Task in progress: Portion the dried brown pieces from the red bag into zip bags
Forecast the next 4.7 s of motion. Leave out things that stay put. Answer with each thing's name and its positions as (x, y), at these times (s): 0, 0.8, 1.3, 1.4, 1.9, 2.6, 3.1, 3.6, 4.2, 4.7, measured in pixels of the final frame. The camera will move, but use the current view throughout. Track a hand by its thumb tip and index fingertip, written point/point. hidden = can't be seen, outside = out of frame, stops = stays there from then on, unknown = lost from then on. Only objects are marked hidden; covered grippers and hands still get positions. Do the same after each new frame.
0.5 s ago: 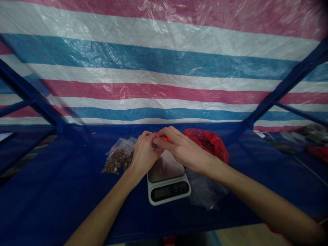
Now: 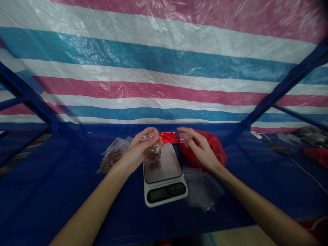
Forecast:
small clear plastic cup: (183, 138) hidden hidden hidden hidden hidden (181, 153) stops
clear zip bag: (153, 147) (166, 157) (169, 153) (170, 154) (171, 160) (173, 164) (131, 137) (126, 149) stops
left hand: (162, 136)/(158, 135) (167, 139)/(163, 144) (169, 141)/(166, 143) (169, 141)/(167, 144) (176, 146)/(175, 149) (176, 149)/(176, 154) (135, 121)/(134, 126) (124, 137)/(123, 133) (128, 138)/(130, 137) (129, 139)/(130, 138)
right hand: (182, 136)/(177, 131) (173, 147)/(173, 152) (178, 142)/(179, 150) (179, 141)/(180, 150) (175, 147)/(175, 154) (178, 150)/(178, 155) (200, 130)/(195, 132) (202, 146)/(193, 143) (204, 145)/(195, 145) (204, 135)/(198, 137)

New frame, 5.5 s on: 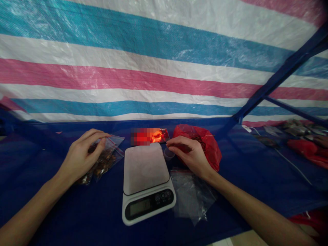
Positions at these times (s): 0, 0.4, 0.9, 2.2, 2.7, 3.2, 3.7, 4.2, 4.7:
right hand: (169, 148)/(166, 145) (181, 142)/(172, 141) (191, 146)/(187, 149) (186, 138)/(180, 139) (170, 150)/(165, 146) (193, 145)/(189, 143) (191, 142)/(186, 145) (199, 136)/(192, 138) (194, 136)/(189, 135)

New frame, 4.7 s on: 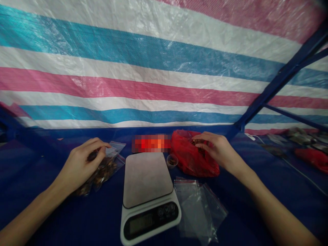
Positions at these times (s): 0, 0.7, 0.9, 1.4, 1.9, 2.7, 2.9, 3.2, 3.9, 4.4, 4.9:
right hand: (197, 142)/(192, 142) (174, 158)/(168, 156) (170, 161)/(164, 158) (171, 156)/(167, 153) (173, 158)/(170, 154) (177, 175)/(180, 178) (177, 174)/(179, 178) (177, 158)/(173, 155) (168, 157)/(166, 158) (174, 149)/(175, 150) (194, 143)/(193, 145)

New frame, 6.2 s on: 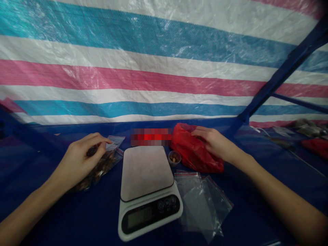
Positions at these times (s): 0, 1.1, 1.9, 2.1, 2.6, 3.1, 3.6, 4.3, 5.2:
right hand: (196, 139)/(188, 140) (187, 141)/(184, 140) (198, 142)/(186, 143) (198, 141)/(187, 144) (197, 136)/(191, 141) (202, 132)/(196, 136) (178, 152)/(173, 155) (200, 143)/(193, 143) (186, 140)/(185, 143)

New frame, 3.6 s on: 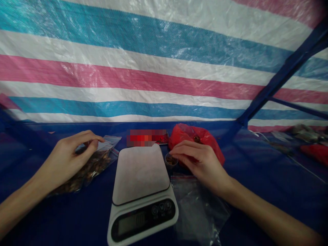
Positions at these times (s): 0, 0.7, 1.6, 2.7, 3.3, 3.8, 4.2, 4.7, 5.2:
right hand: (175, 154)/(170, 156) (199, 145)/(192, 145) (184, 141)/(182, 144) (182, 143)/(177, 147) (198, 145)/(190, 146) (197, 143)/(185, 143) (199, 143)/(186, 142) (199, 142)/(187, 142) (198, 136)/(190, 137)

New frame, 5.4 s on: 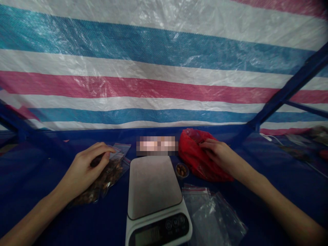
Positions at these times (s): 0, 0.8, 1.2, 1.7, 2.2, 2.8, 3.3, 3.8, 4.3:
left hand: (111, 153)/(115, 154) (112, 154)/(114, 154) (111, 154)/(114, 154) (111, 154)/(114, 155) (115, 157)/(118, 157) (117, 157)/(119, 159) stops
right hand: (205, 148)/(196, 150) (219, 156)/(206, 158) (212, 157)/(199, 156) (206, 154)/(199, 159) (191, 159)/(185, 160) (186, 170)/(180, 172) (184, 170)/(182, 171) (181, 169)/(178, 169) (187, 163)/(182, 165)

